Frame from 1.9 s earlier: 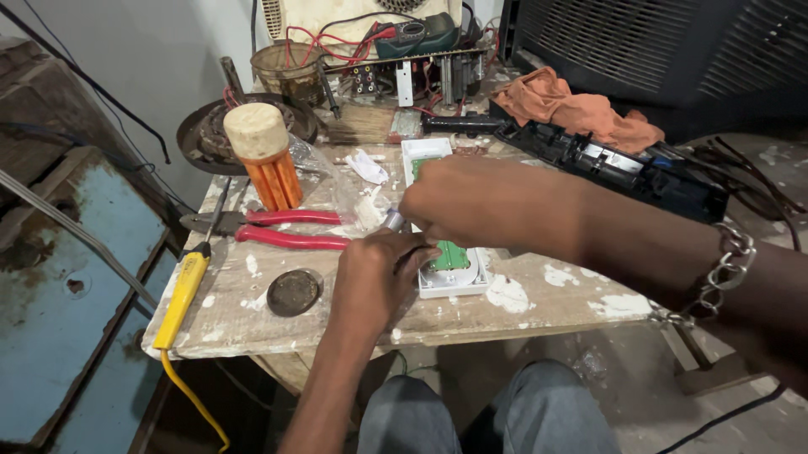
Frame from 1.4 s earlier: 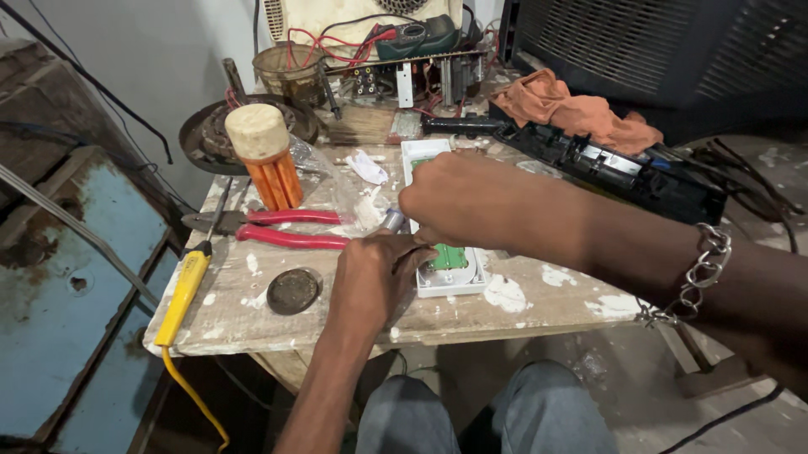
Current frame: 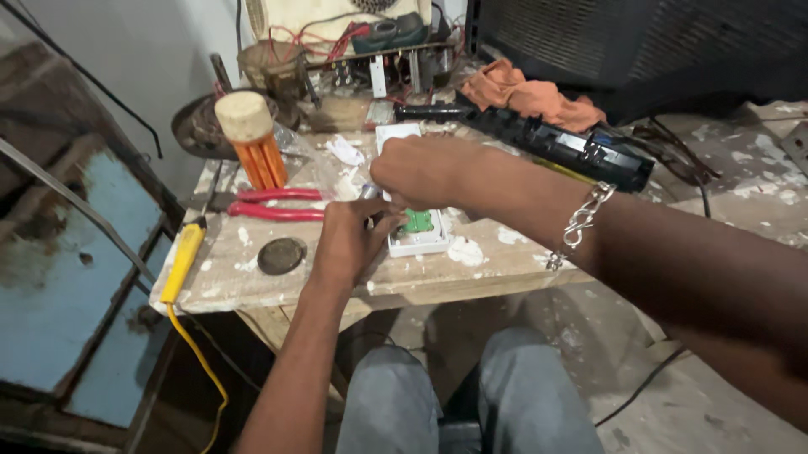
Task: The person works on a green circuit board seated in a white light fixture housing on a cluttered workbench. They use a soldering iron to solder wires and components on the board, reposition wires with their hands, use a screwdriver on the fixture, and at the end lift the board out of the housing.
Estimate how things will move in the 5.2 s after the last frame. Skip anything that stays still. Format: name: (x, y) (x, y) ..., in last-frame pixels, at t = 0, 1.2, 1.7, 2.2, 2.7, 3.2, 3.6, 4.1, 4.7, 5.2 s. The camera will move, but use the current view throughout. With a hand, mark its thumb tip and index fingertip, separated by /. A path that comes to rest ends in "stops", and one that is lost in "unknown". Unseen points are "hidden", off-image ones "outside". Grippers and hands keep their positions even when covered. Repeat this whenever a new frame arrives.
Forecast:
small orange screwdriver: hidden hidden (414, 197) (456, 177) (450, 150) (426, 132) (417, 145) (429, 138) (443, 139) (453, 137)
long green LED circuit board: (415, 218) (415, 218) (415, 218) (415, 218) (415, 218) (415, 218) (415, 218) (415, 218) (402, 142) (405, 164)
left hand: (404, 219)/(397, 207) (397, 219)/(399, 208) (398, 225)/(399, 213) (394, 235)/(391, 222) (398, 256)/(391, 237) (385, 193)/(379, 180) (386, 171)/(384, 164) (389, 157)/(388, 144) (400, 160)/(400, 146) (416, 196)/(426, 176)
right hand: (403, 202)/(404, 186) (395, 205)/(404, 191) (414, 193)/(433, 181) (451, 174)/(460, 173) (446, 143)/(453, 141) (449, 146)/(423, 137) (435, 153)/(417, 145) (435, 146)/(425, 136) (445, 140)/(439, 138) (452, 130)/(452, 137)

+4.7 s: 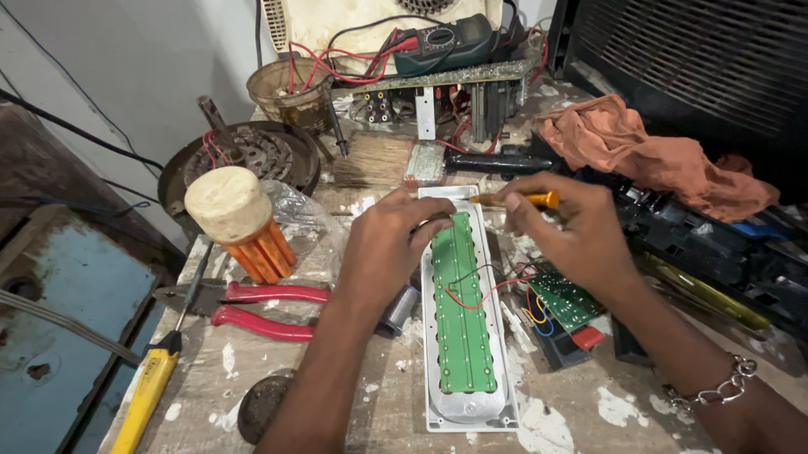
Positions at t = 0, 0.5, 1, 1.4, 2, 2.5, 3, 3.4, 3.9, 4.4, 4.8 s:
small orange screwdriver: (508, 199) (523, 200) (515, 209) (513, 210) (484, 211) (475, 248) (466, 258) (472, 261) (471, 264) (464, 271) (464, 275)
long green LED circuit board: (461, 300) (463, 303) (464, 302) (463, 302) (461, 301) (462, 299) (462, 299) (464, 299) (464, 304) (466, 317) (466, 320)
left hand: (447, 225)/(449, 205) (466, 276)/(481, 250) (471, 273)/(481, 252) (466, 256)/(474, 238) (438, 246)/(447, 220) (433, 236)/(435, 216) (434, 229)/(439, 214) (434, 232)/(438, 213) (431, 228)/(434, 211) (435, 233)/(437, 215) (439, 236)/(442, 214)
right hand: (511, 203)/(502, 196) (524, 193)/(521, 198) (508, 209)/(507, 204) (508, 210)/(505, 203) (479, 230)/(473, 220) (464, 299)/(467, 265) (466, 319)/(462, 272) (466, 289)/(462, 268) (468, 293)/(464, 276) (464, 305)/(458, 284) (466, 308)/(460, 285)

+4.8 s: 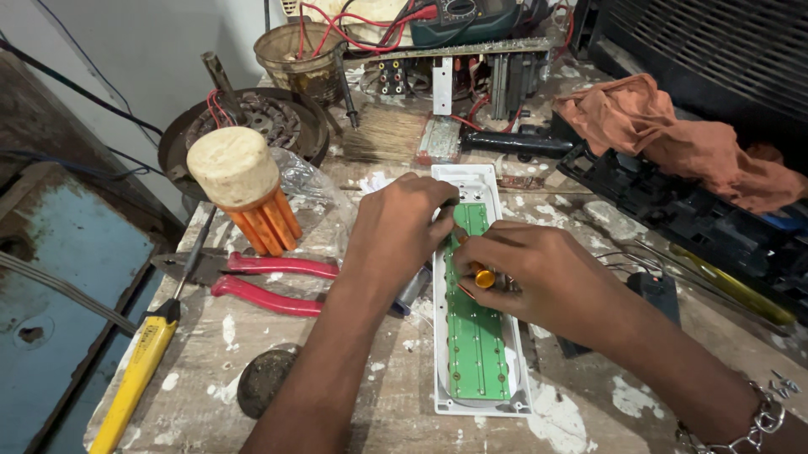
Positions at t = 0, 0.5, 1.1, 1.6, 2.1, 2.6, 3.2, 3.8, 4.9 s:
small orange screwdriver: (472, 259) (477, 253) (463, 243) (461, 242) (459, 244) (460, 249) (480, 235) (500, 224) (564, 174)
long green LED circuit board: (473, 304) (473, 301) (473, 299) (472, 299) (471, 298) (471, 290) (469, 276) stops
right hand: (472, 293)/(467, 269) (468, 297)/(467, 269) (478, 387)/(444, 249) (489, 409)/(445, 234) (483, 406)/(451, 236) (477, 402)/(446, 239) (489, 355)/(465, 238) (483, 281)/(481, 215) (541, 179)/(541, 159)

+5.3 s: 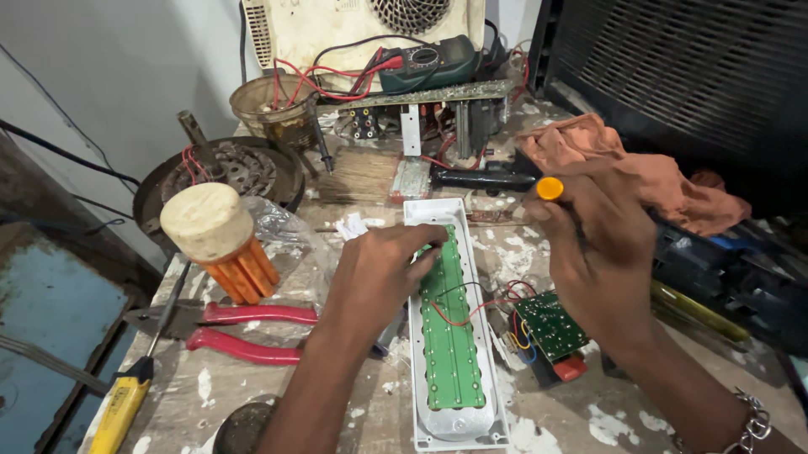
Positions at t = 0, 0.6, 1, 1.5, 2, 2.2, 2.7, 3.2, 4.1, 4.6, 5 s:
small orange screwdriver: (553, 194) (541, 214) (523, 247) (545, 259) (513, 288) (492, 279) (466, 236) (462, 235) (464, 240) (459, 247) (455, 247)
left hand: (435, 257)/(443, 235) (435, 256)/(438, 236) (431, 233)/(432, 217) (471, 250)/(472, 204) (453, 267)/(454, 245) (438, 286)/(434, 273) (436, 271)/(439, 271) (438, 281)/(440, 277) (435, 278)/(446, 276) (436, 279)/(446, 277) (436, 278)/(452, 272)
right hand: (535, 200)/(546, 199) (520, 212)/(525, 191) (505, 253)/(482, 220) (509, 261)/(486, 228) (488, 287)/(478, 263) (475, 288)/(469, 263) (459, 254)/(459, 237) (466, 264)/(467, 246) (471, 261)/(470, 246) (473, 276)/(473, 251) (476, 257)/(476, 236)

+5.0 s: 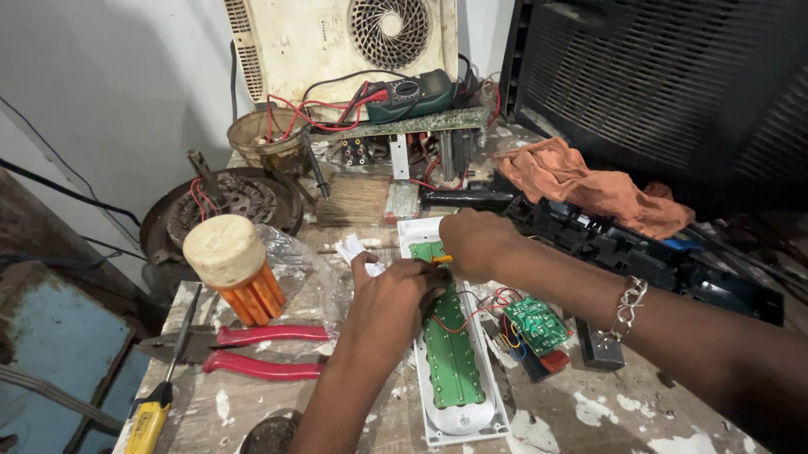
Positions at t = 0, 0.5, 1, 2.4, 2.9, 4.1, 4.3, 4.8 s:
small orange screwdriver: (443, 260) (448, 253) (450, 254) (448, 243) (443, 246) (444, 244) (446, 244) (459, 199)
right hand: (464, 268)/(462, 249) (464, 270)/(461, 258) (464, 273)/(460, 263) (452, 263)/(442, 250) (449, 265)/(439, 250) (444, 268)/(441, 253) (444, 267)/(441, 254) (442, 212)/(454, 224)

